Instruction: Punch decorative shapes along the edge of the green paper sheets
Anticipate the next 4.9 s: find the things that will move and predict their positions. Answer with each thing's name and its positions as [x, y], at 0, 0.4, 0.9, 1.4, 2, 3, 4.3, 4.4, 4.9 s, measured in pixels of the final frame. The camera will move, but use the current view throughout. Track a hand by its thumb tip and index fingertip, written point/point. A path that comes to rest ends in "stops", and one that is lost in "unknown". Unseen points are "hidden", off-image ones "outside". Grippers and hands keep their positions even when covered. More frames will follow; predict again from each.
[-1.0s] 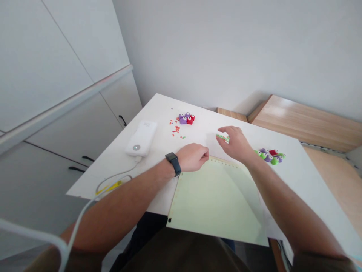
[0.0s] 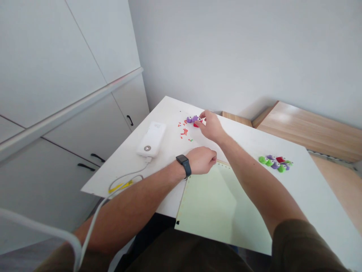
purple craft punch: [197, 119] [241, 138] [253, 158] [251, 159] [250, 163] [250, 165] stops
green paper sheet: [222, 201] [223, 198] [225, 195] stops
left hand: [215, 161]/[213, 163] [216, 160]/[214, 163] [215, 157]/[214, 159] [216, 155]/[214, 158] stops
right hand: [197, 122]/[200, 119] [239, 143]/[246, 138] [252, 162]/[250, 153] [252, 163]/[249, 155] [252, 166]/[247, 159] [251, 171]/[246, 162] [249, 172]/[246, 166] stops

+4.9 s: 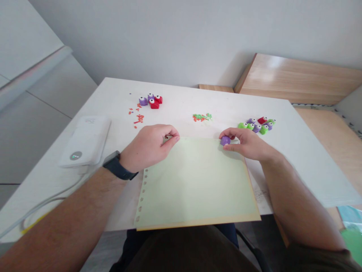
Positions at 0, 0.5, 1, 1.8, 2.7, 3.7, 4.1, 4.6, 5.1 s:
purple craft punch: [225, 141] [225, 141] [226, 139] [226, 137] [225, 125] [218, 128] [224, 123] [244, 121] [246, 135]
right hand: [225, 147]/[221, 140] [225, 148]/[221, 141] [225, 145]/[221, 140] [227, 144]/[221, 136] [226, 128]/[222, 121] [220, 133]/[218, 123] [225, 130]/[223, 120] [242, 124]/[246, 119] [246, 133]/[254, 135]

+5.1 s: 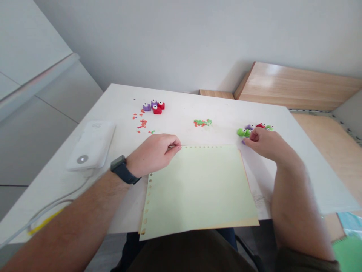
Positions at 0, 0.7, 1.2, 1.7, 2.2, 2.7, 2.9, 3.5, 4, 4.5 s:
right hand: [245, 139]/[253, 140] [221, 132]/[220, 129] [218, 122]/[219, 129] [204, 118]/[203, 127] [195, 110]/[193, 120] [215, 104]/[215, 113] [212, 103]/[212, 114] [205, 103]/[203, 116] [207, 105]/[206, 118] [207, 94]/[207, 108]

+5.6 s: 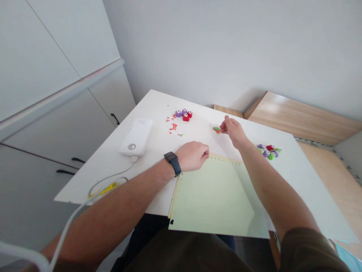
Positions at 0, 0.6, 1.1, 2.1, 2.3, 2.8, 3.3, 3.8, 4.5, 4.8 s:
red craft punch: [186, 118] [187, 117] [190, 121] [250, 149] [247, 150] [248, 150] [249, 150] [248, 151] [248, 155] [248, 155]
green paper sheet: [217, 196] [216, 195] [216, 196] [216, 186] [215, 186] [215, 185] stops
left hand: [208, 156]/[206, 158] [208, 155]/[206, 158] [207, 155]/[205, 158] [206, 149]/[203, 151] [206, 149]/[203, 151] [207, 148]/[203, 149] stops
right hand: [226, 114]/[223, 125] [186, 120]/[188, 115] [189, 123]/[190, 119] [247, 151]/[244, 146] [245, 153]/[243, 145] [246, 154]/[241, 146] [247, 153]/[241, 145] [247, 153]/[241, 145] [246, 158]/[240, 151] [246, 159]/[240, 153]

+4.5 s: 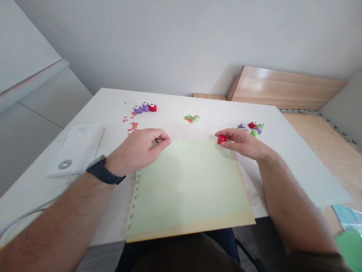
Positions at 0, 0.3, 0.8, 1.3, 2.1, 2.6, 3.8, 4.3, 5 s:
red craft punch: [222, 140] [221, 140] [221, 140] [221, 141] [222, 142] [221, 141] [219, 139] [223, 130] [216, 127]
right hand: [222, 144]/[216, 137] [221, 146]/[216, 139] [221, 146]/[215, 141] [221, 146]/[216, 141] [221, 147]/[217, 144] [221, 146]/[216, 143] [219, 144]/[214, 138] [221, 135]/[218, 126] [215, 133]/[213, 123]

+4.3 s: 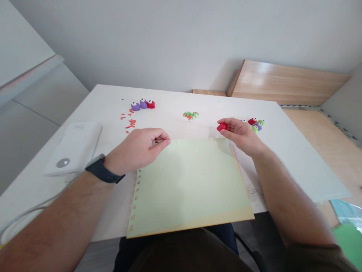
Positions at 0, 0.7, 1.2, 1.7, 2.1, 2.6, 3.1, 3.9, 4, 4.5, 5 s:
red craft punch: [223, 127] [216, 124] [213, 129] [213, 127] [213, 126] [212, 128] [214, 122] [208, 126] [209, 126] [212, 121] [212, 128]
right hand: [221, 132]/[218, 123] [215, 130]/[213, 119] [215, 134]/[208, 124] [216, 129]/[212, 121] [217, 128]/[214, 122] [215, 127]/[213, 123] [218, 120]/[216, 121] [211, 127]/[209, 125] [212, 126]/[210, 124] [216, 122]/[214, 118] [214, 129]/[213, 127]

